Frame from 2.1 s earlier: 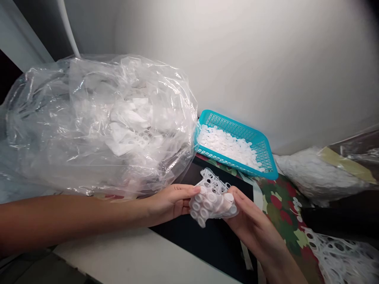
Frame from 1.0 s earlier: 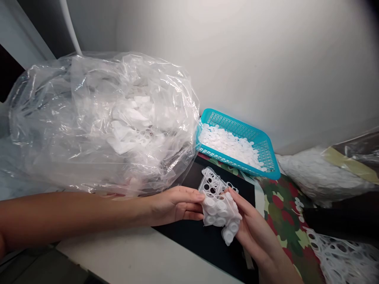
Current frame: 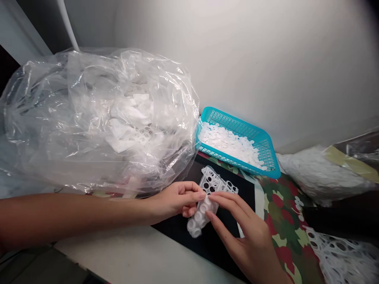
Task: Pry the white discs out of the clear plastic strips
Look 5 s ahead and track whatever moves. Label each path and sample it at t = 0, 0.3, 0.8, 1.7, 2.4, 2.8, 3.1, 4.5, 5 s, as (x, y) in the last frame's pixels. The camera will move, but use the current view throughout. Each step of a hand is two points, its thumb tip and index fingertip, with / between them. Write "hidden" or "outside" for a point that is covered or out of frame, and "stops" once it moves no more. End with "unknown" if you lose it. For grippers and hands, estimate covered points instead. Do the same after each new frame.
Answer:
translucent plastic strip with white discs: (202, 215) (213, 216) (204, 223) (207, 214) (211, 216) (208, 225) (211, 219) (206, 231) (206, 232)
small white disc: hidden hidden hidden hidden hidden (210, 213) (237, 196) hidden hidden
left hand: (208, 194)/(202, 201) (210, 212)/(207, 206) (207, 214)/(209, 219) (207, 209)/(210, 206) (207, 216)/(212, 214) (207, 220)/(209, 221) (207, 212)/(205, 215) (209, 219)/(201, 220) (208, 217)/(200, 217)
right hand: (217, 214)/(212, 202) (216, 212)/(212, 206) (213, 215)/(207, 213) (238, 206)/(235, 200) (216, 215)/(208, 212) (216, 217)/(211, 221) (243, 197)/(243, 199) (213, 220)/(204, 220) (215, 210)/(215, 217)

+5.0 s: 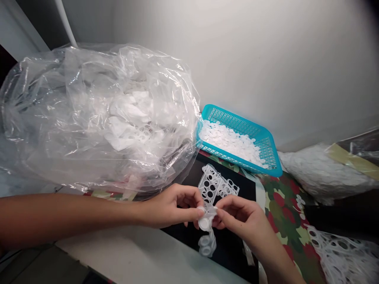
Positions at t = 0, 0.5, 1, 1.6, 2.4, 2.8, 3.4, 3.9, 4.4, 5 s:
translucent plastic strip with white discs: (207, 230) (204, 206) (208, 215) (206, 221) (208, 207) (210, 207) (200, 203) (196, 208) (199, 205) (204, 208)
small white disc: (212, 211) (254, 186) hidden hidden hidden hidden hidden hidden hidden hidden
left hand: (209, 215)/(201, 216) (207, 205)/(199, 209) (207, 215)/(212, 216) (208, 213)/(207, 219) (205, 197)/(208, 199) (206, 199)/(203, 207) (203, 186)/(197, 194) (205, 190)/(202, 197) (205, 202)/(200, 191) (205, 202)/(193, 192)
right hand: (216, 208)/(216, 215) (252, 189)/(254, 192) (220, 217)/(214, 215) (216, 214)/(214, 219) (211, 200)/(208, 200) (211, 207)/(205, 210) (204, 241)/(201, 253) (207, 208)/(204, 208) (215, 208)/(210, 209) (214, 207)/(210, 210)

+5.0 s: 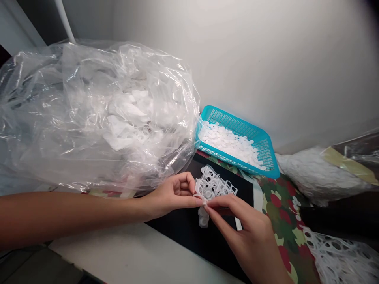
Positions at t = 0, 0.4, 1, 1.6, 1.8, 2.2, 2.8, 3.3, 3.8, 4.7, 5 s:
translucent plastic strip with white discs: (203, 210) (201, 205) (201, 203) (200, 208) (202, 211) (199, 207) (191, 211) (190, 213) (188, 211) (195, 209) (205, 204)
left hand: (204, 203)/(192, 193) (206, 206)/(196, 197) (205, 199)/(194, 188) (205, 207)/(197, 191) (203, 211)/(197, 195) (196, 209)/(190, 195) (193, 204)/(189, 196) (196, 205)/(188, 195) (195, 207)/(187, 193) (198, 207)/(194, 198) (195, 202)/(191, 197)
right hand: (212, 209)/(209, 212) (207, 220)/(198, 220) unknown

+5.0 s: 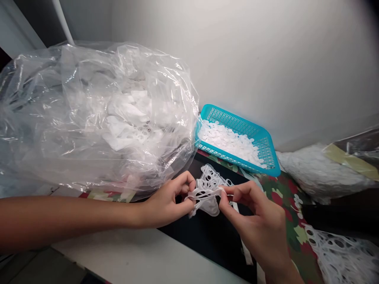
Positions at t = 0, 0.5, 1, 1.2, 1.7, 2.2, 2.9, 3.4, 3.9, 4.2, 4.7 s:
translucent plastic strip with white discs: (204, 202) (199, 199) (192, 210) (192, 208) (192, 209) (197, 203) (194, 215) (197, 205) (203, 203) (204, 206) (200, 202)
left hand: (195, 201)/(191, 195) (190, 201)/(192, 195) (201, 204)/(192, 195) (203, 205)/(192, 195) (201, 207)/(192, 200) (199, 206)/(191, 197) (202, 196)/(193, 189) (202, 189)/(194, 182) (206, 206)/(201, 184) (204, 203)/(201, 183) (205, 207)/(203, 186)
right hand: (225, 195)/(236, 204) (225, 198)/(231, 207) (206, 207)/(202, 207) (206, 209)/(203, 206) (203, 209)/(207, 213) (222, 197)/(236, 204) (258, 165)/(265, 152) (208, 207)/(209, 204) (213, 211)/(207, 213) (214, 205)/(214, 203) (214, 198)/(211, 205)

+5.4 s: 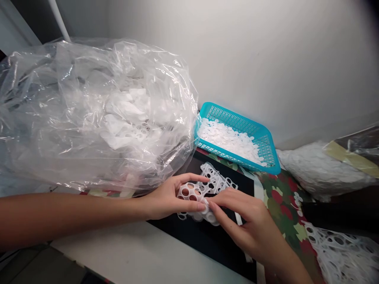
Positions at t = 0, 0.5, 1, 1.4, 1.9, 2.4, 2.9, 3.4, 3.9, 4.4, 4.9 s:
translucent plastic strip with white discs: (197, 202) (196, 203) (195, 205) (194, 207) (193, 207) (194, 207) (192, 208) (193, 209) (195, 208) stops
left hand: (206, 208)/(208, 183) (205, 209)/(208, 190) (205, 200)/(203, 186) (205, 198)/(200, 191) (207, 213)/(204, 192) (205, 210)/(206, 189) (205, 212)/(209, 189) (202, 215)/(210, 190) (204, 209)/(209, 190) (206, 208)/(207, 189) (205, 212)/(208, 188)
right hand: (214, 209)/(201, 207) (223, 199)/(219, 202) (239, 191)/(239, 194) (212, 211)/(209, 217) (215, 207)/(212, 213) (222, 206)/(218, 208) (210, 211)/(207, 218) (211, 208)/(207, 220) (230, 195)/(228, 200) (237, 202)/(233, 202) (213, 213)/(212, 221)

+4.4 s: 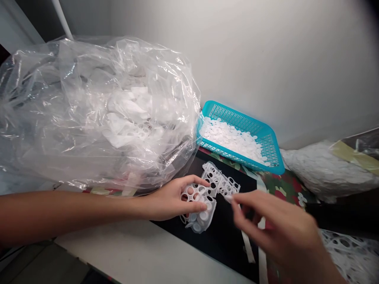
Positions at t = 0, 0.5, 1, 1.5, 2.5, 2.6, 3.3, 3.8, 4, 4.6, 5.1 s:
left hand: (208, 207)/(209, 188) (207, 212)/(211, 187) (204, 215)/(212, 190) (207, 216)/(212, 183) (204, 211)/(213, 192) (203, 211)/(212, 193) (207, 202)/(207, 176) (207, 198)/(206, 176) (207, 208)/(204, 173) (201, 210)/(208, 172) (197, 213)/(212, 177)
right hand: (241, 202)/(236, 202) (216, 212)/(214, 221) (218, 209)/(216, 215) (244, 202)/(242, 203) (214, 211)/(212, 217) (220, 208)/(217, 213) (216, 209)/(212, 213) (210, 212)/(206, 214) (212, 211)/(206, 209) (207, 209)/(202, 215) (206, 210)/(207, 216)

